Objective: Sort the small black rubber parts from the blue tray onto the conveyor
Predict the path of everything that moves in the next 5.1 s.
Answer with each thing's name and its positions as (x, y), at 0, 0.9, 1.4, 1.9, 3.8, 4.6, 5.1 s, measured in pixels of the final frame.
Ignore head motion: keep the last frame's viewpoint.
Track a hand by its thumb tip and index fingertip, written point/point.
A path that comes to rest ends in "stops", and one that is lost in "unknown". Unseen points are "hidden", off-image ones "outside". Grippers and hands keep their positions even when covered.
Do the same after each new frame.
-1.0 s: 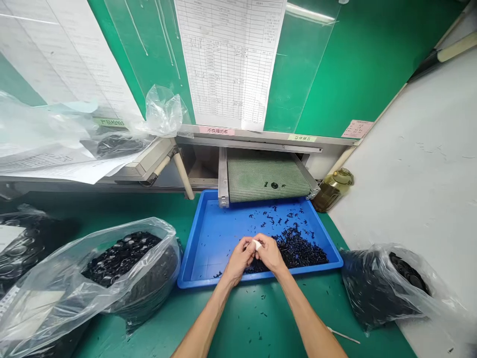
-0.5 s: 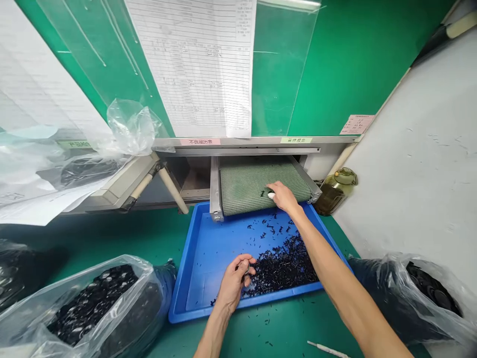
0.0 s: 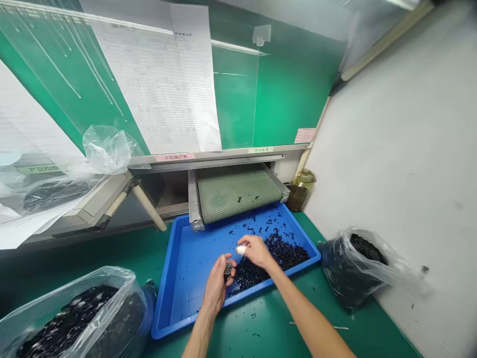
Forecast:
round black rubber part: (243, 217) (238, 272) hidden hidden hidden hidden hidden
left hand: (226, 255)/(232, 255) (225, 258)/(232, 261) (228, 267)/(236, 264) (226, 257)/(228, 262) (247, 249)/(249, 259) (248, 254)/(249, 262) (251, 257)/(253, 268)
right hand: (244, 250)/(238, 246) (249, 265)/(243, 254) (241, 255)/(233, 259) (352, 259)/(344, 254) unknown

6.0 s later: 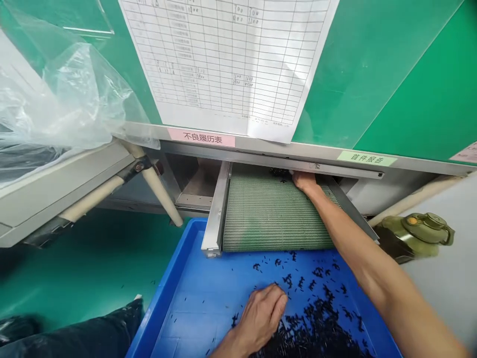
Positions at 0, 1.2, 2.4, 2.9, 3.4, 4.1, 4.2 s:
round black rubber part: hidden hidden hidden (289, 178) (299, 202) (285, 277) (280, 279)
left hand: (284, 297)/(287, 310) (280, 280)/(281, 283) (278, 283)/(274, 291) (276, 284)/(278, 290) (282, 283)/(285, 285) (259, 255)/(280, 272) (264, 260)/(280, 273)

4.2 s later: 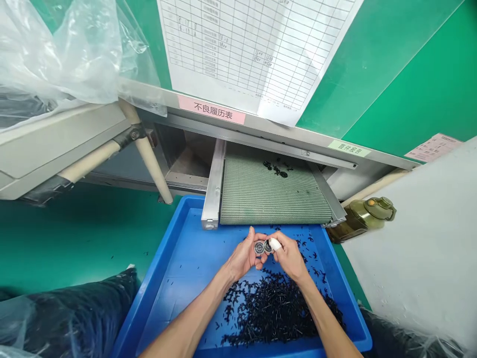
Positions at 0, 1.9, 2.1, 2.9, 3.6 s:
round black rubber part: (259, 249) hidden hidden (245, 250) hidden
round black rubber part: (268, 246) hidden hidden (250, 240) hidden
round black rubber part: (283, 174) (283, 174) (283, 174) (265, 168) (303, 316)

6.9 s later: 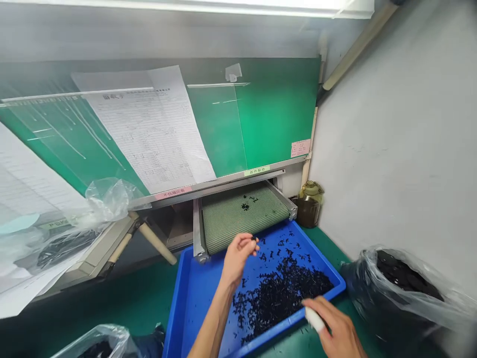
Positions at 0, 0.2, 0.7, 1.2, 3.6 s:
round black rubber part: (253, 239) (264, 292) outside outside (254, 259)
left hand: (253, 240)/(251, 236) (265, 298)/(262, 286) outside outside (256, 258)/(254, 255)
right hand: (319, 320)/(300, 306) (306, 316)/(283, 299) outside outside unknown

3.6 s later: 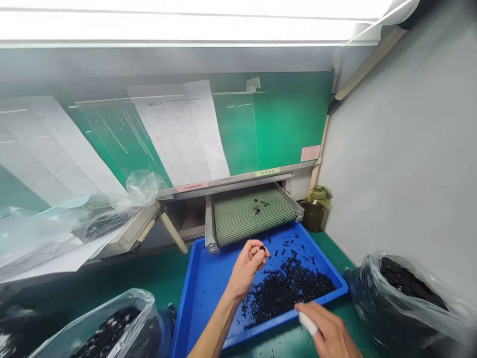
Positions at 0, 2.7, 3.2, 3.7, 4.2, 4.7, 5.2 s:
round black rubber part: (256, 211) (260, 216) (279, 296) (272, 321) (262, 321) (249, 255) hidden
left hand: (263, 248)/(262, 246) (263, 220)/(265, 223) (282, 302)/(282, 295) (269, 331)/(273, 330) (260, 329)/(263, 319) (251, 246)/(251, 250) (263, 205)/(260, 205)

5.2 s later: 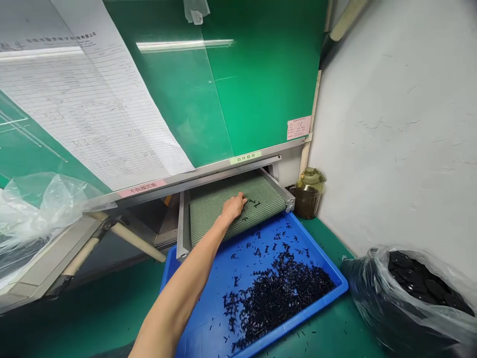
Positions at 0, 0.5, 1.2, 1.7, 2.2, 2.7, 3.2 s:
round black rubber part: (244, 198) (244, 261) outside outside outside outside outside
left hand: (246, 198)/(242, 199) (241, 257)/(250, 255) outside outside outside outside outside

